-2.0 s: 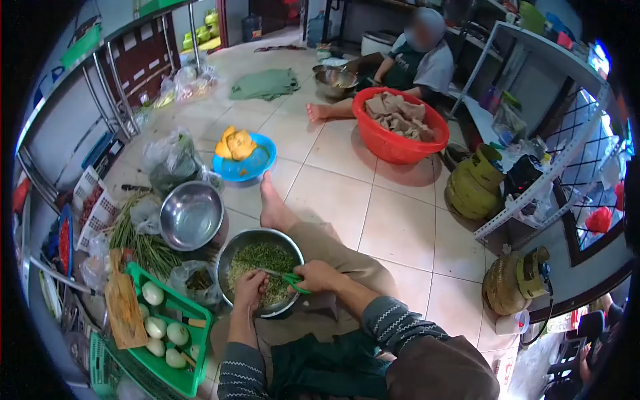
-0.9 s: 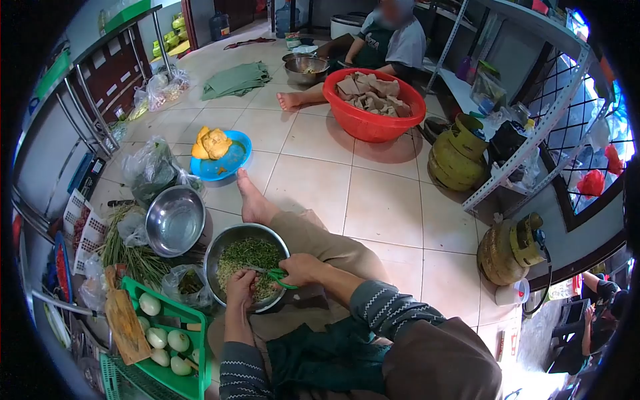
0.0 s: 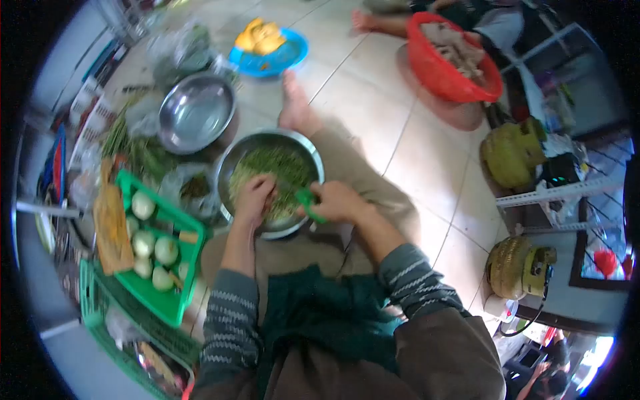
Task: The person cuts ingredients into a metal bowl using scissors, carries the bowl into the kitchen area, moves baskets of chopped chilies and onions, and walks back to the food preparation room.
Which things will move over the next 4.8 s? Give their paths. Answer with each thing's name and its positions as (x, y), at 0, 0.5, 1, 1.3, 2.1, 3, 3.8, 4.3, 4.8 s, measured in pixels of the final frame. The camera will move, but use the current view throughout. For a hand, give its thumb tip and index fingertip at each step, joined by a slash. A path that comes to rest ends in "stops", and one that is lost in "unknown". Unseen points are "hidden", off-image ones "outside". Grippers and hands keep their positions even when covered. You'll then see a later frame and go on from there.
green-handled scissors: (302, 197) (300, 187) (351, 146) (543, 197) (529, 350) (580, 352) (477, 201) (315, 193) (299, 199)
left hand: (273, 178)/(275, 180) (270, 173)/(272, 172) (269, 171)/(270, 169) (285, 154)/(286, 153) (279, 146)/(281, 146) (292, 153)/(290, 145) (266, 157)/(268, 156) (269, 178)/(271, 176) (267, 186)/(270, 182)
right hand: (302, 212)/(319, 198) (301, 204)/(315, 190) (351, 156)/(353, 142) (536, 194)/(529, 195) (533, 347)/(521, 351) (583, 349)/(575, 348) (470, 224)/(483, 215) (318, 213)/(330, 198) (296, 211)/(315, 208)

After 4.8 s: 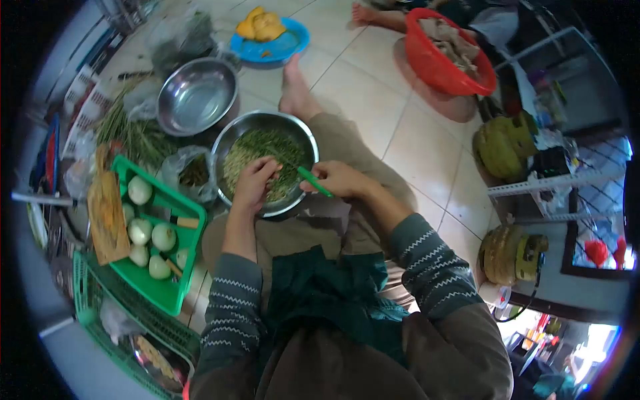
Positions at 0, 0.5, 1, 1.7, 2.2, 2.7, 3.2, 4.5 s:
left hand: (273, 162)/(275, 159) (275, 167)/(277, 165) (280, 169)/(281, 169) (281, 172)/(283, 173) (277, 166)/(279, 166) stops

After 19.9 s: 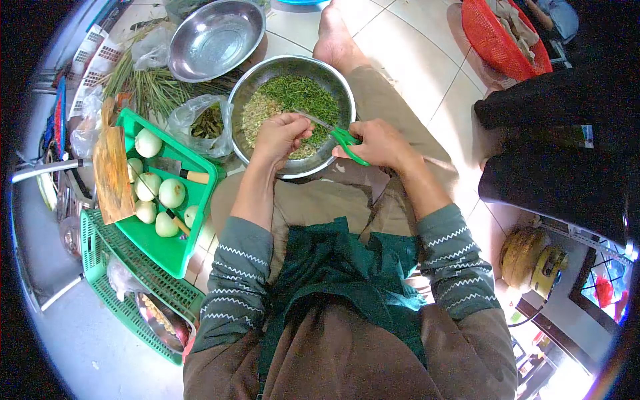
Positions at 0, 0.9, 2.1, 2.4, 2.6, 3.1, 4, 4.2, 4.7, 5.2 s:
small bunch of green leaves: (310, 122) (308, 120) (303, 115) stops
left hand: (306, 120)/(309, 123) (304, 118)/(306, 119) (300, 114)/(303, 114) (300, 113)/(304, 115) (300, 114)/(304, 116) (297, 112)/(301, 114) (298, 113)/(300, 113) (298, 111)/(301, 112) (295, 111)/(299, 114) (300, 114)/(303, 117)

